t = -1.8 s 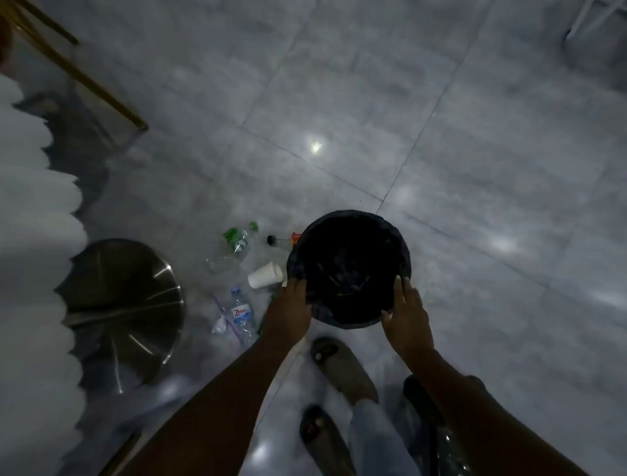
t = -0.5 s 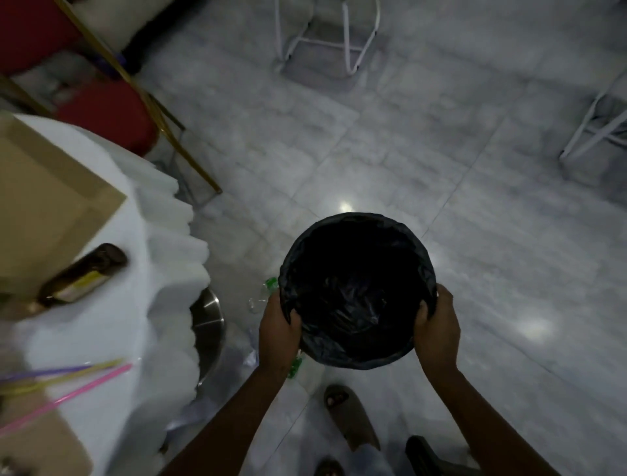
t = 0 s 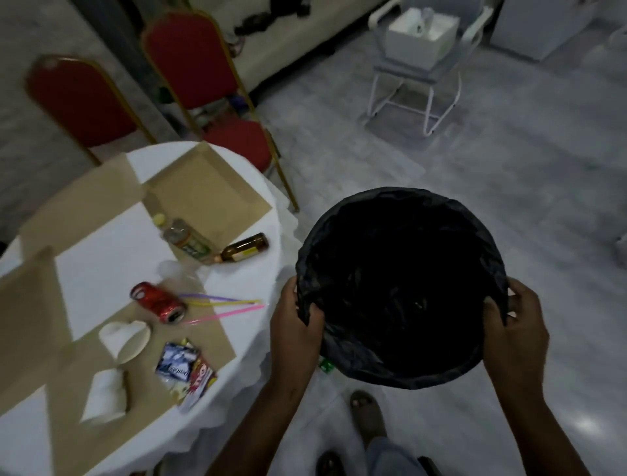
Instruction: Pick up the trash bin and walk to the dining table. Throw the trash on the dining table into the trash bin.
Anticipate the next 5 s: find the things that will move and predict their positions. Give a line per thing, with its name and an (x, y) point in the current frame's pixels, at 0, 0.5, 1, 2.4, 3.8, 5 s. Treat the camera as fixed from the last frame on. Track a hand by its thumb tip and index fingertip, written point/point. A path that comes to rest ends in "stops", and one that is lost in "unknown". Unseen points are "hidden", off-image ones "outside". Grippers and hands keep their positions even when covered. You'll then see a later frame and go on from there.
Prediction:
black-lined trash bin: (402, 288) (200, 383) outside outside outside outside
bunch of snack wrappers: (185, 373) hidden hidden (175, 374) (102, 430) (55, 447)
bunch of colored straws: (221, 307) (221, 307) (221, 307) (221, 307) (221, 307) (206, 304)
left hand: (315, 301)/(317, 272) (93, 464)/(54, 432) outside outside outside outside
right hand: (491, 298)/(502, 278) (313, 330)/(312, 302) (118, 451)/(93, 434) (174, 380)/(181, 352) (84, 418)/(82, 423) (244, 331)/(227, 311)

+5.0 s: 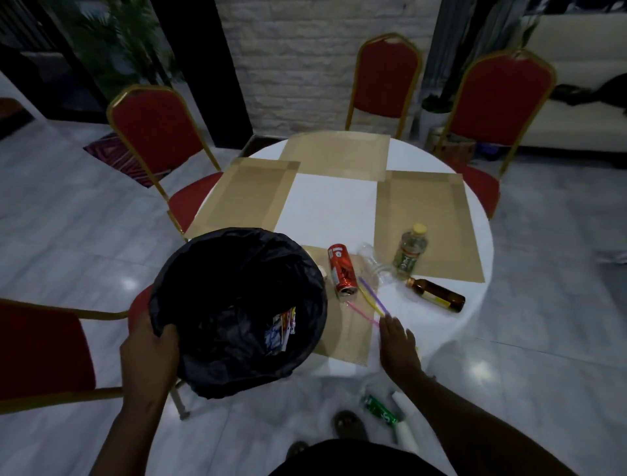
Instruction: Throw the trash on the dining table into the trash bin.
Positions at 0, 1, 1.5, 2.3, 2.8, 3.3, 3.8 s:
black-lined trash bin: (238, 312) (239, 311) (242, 308) (242, 306) (254, 296) (252, 298) (257, 302)
bunch of snack wrappers: (280, 331) (279, 331) (268, 338) (276, 325) (283, 318) (281, 324) (269, 347)
bunch of colored straws: (369, 302) (369, 274) (221, 302) (259, 326) (269, 316) (267, 323) hidden
red soda can: (342, 269) (342, 269) (342, 269) (338, 266) (340, 262) (344, 239) (264, 320)
left hand: (167, 324)/(170, 322) (170, 320)/(174, 326) (167, 320)/(173, 312) (169, 312)/(176, 292) (180, 302)/(184, 303) (176, 305)/(184, 293) (181, 299)/(174, 269)
right hand: (388, 357)/(386, 328) (395, 318)/(384, 309) (280, 299)/(271, 298) (338, 273)/(343, 256) (333, 291)/(330, 273) (337, 262)/(341, 248) (274, 334)/(266, 329)

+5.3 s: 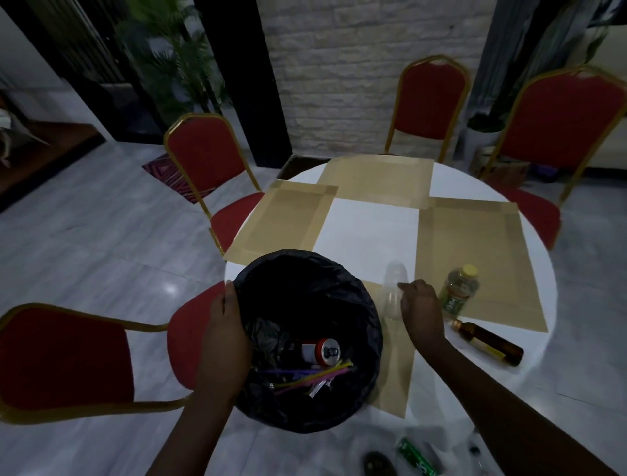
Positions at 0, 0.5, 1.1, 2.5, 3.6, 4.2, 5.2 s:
black-lined trash bin: (304, 340) (305, 345) (304, 348) (314, 329) (298, 340) (298, 345) (386, 330)
bunch of snack wrappers: (319, 384) (317, 393) (310, 397) (328, 380) (313, 391) hidden (406, 380)
bunch of colored straws: (309, 376) (307, 383) (312, 388) (328, 372) (302, 386) (307, 406) (383, 392)
red soda can: (320, 352) (322, 361) (316, 370) (330, 349) (308, 362) (297, 395) (381, 371)
clear plastic cup: (395, 290) (316, 332) (289, 377) (299, 357) (279, 344) (267, 359) (354, 331)
yellow-capped plastic bottle: (458, 291) (458, 291) (458, 291) (415, 264) (306, 304) (312, 349) (403, 350)
brown glass bottle: (489, 343) (489, 343) (489, 343) (489, 343) (489, 343) (489, 343) (506, 335)
left hand: (242, 321)/(230, 283) (243, 320)/(235, 282) (246, 318)/(237, 282) (254, 297)/(251, 267) (229, 317)/(224, 286) (228, 318)/(230, 289) (321, 278)/(333, 243)
right hand: (411, 303)/(402, 290) (341, 335)/(333, 331) (325, 357)/(312, 339) (411, 260)/(434, 234) (298, 305)/(321, 291) (310, 350)/(323, 333) (482, 323)/(476, 299)

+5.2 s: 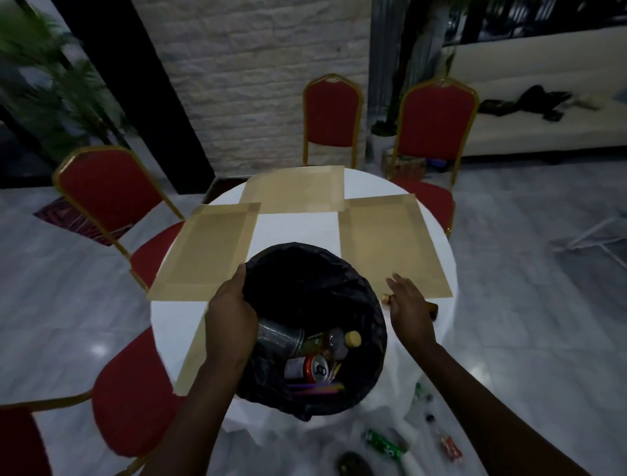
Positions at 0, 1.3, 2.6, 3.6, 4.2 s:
black-lined trash bin: (310, 330) (315, 327) outside (102, 427) (121, 405)
bunch of colored straws: (315, 389) (319, 383) outside outside (129, 464)
red soda can: (307, 369) (314, 363) outside outside (119, 449)
clear plastic cup: (280, 339) (288, 332) outside (71, 463) (94, 435)
yellow-capped plastic bottle: (329, 343) (334, 339) outside (124, 438) (144, 412)
brown glass bottle: (415, 307) (337, 292) outside (67, 433) (95, 406)
white paper cup: hidden hidden (260, 305) (260, 305) (243, 305)
left hand: (239, 295)/(245, 259) (250, 297)/(253, 261) outside outside (29, 408)/(27, 369)
right hand: (396, 302)/(388, 282) (332, 305)/(333, 276) (146, 430)/(133, 387) (262, 354)/(244, 335) (249, 333)/(242, 307)

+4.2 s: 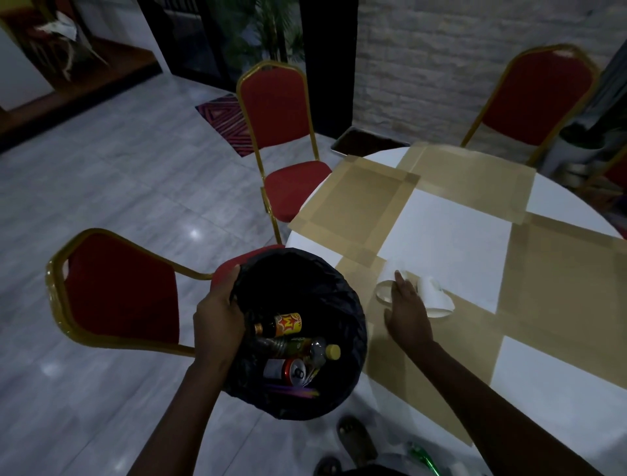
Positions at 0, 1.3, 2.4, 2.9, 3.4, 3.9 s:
black-lined trash bin: (293, 333) (305, 354) (313, 330) (312, 337) (302, 372) (316, 434)
bunch of colored straws: (292, 391) (298, 412) (310, 386) (308, 394) (301, 433) outside
red soda can: (285, 371) (292, 388) (301, 365) (299, 372) (294, 409) (310, 455)
clear plastic cup: (268, 346) hidden (289, 342) (284, 348) (285, 373) (286, 403)
yellow-capped plastic bottle: (311, 350) (327, 373) (332, 350) (330, 356) (328, 389) (353, 463)
brown glass bottle: (281, 325) (277, 340) (286, 323) (282, 330) (272, 358) (294, 388)
white paper cup: (391, 283) (312, 336) (318, 321) (316, 327) (302, 358) (340, 399)
white paper cup: (435, 297) (435, 297) (430, 293) (367, 278) (316, 327) (315, 362)
left hand: (229, 297)/(236, 263) (247, 298)/(252, 268) (253, 290)/(261, 257) (253, 296)/(258, 263) (232, 328)/(237, 288) (246, 347)/(255, 308)
right hand: (393, 315)/(394, 286) (387, 315)/(395, 288) (418, 316)/(423, 291) (374, 300)/(375, 272) (318, 341)/(320, 308) (402, 380)/(420, 342)

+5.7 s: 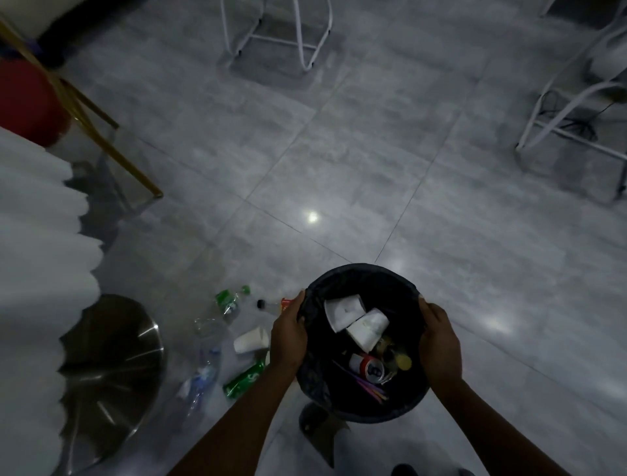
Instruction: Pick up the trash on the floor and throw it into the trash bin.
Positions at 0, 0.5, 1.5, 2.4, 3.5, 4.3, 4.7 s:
black-lined trash bin: (362, 343) (350, 337) (352, 327) stops
bunch of colored straws: (364, 385) (349, 377) hidden hidden hidden hidden hidden
red soda can: (366, 367) (353, 360) hidden (357, 357) stops
yellow-capped plastic bottle: (394, 355) (373, 353) (372, 356) (372, 356) (372, 356) hidden hidden
white paper cup: (367, 330) (355, 327) (361, 320) (361, 320) (361, 320) hidden hidden
blue-capped water bottle: (203, 379) (203, 379) (203, 379) (201, 381) (227, 351) (345, 322) (348, 324)
green soda can: (245, 380) (245, 380) (245, 380) (245, 382) (274, 370) (354, 334) (355, 335)
left hand: (303, 314)/(305, 289) (300, 319)/(301, 298) (262, 357)/(257, 341) (210, 398)/(198, 384) (231, 374)/(209, 356) (338, 329)/(332, 318) (339, 326)/(334, 315)
right hand: (424, 325)/(424, 293) (396, 336)/(395, 307) (293, 353)/(284, 340) (259, 395)/(248, 379) (291, 394)/(280, 373) (369, 350)/(367, 329) (368, 352)/(364, 333)

